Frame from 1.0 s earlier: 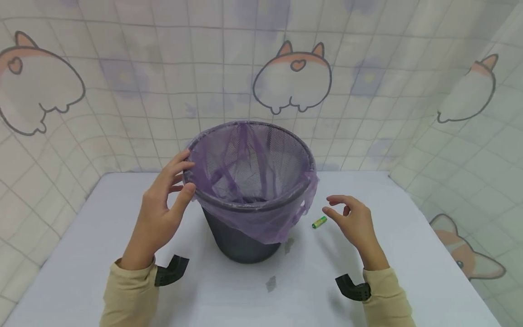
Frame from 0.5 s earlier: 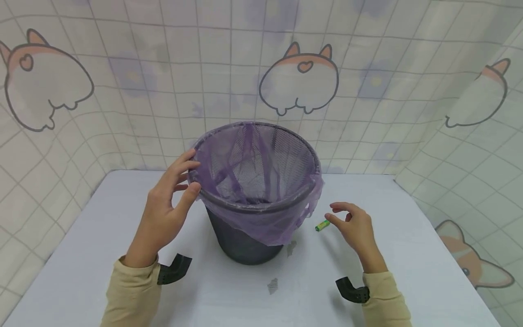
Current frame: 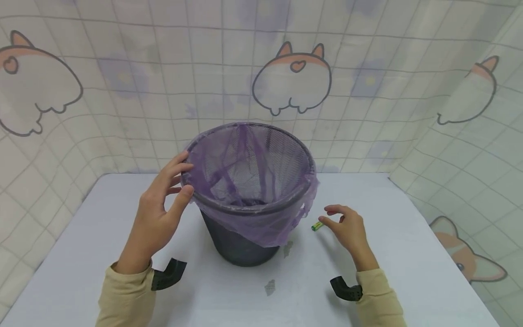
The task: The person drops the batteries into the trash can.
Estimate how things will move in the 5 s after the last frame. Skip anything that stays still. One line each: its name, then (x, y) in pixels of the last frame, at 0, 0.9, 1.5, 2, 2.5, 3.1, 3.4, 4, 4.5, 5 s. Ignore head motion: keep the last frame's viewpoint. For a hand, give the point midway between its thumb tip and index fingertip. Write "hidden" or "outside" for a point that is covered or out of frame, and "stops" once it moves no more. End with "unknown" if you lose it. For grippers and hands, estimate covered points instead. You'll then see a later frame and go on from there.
small green and yellow battery: (318, 225) (318, 225) (320, 225) (321, 223) (323, 219) (327, 210) (330, 207) (334, 200) (337, 198) (337, 194)
right hand: (320, 211) (317, 219) (317, 221) (316, 220) (319, 215) (323, 207) (326, 204) (331, 199) (334, 196) (333, 193)

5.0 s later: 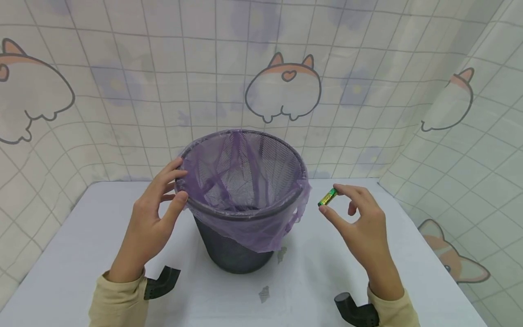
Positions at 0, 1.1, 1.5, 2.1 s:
small green and yellow battery: (328, 197) (315, 179) (300, 173) (287, 171)
right hand: (324, 197) (312, 181) (299, 175) (285, 171)

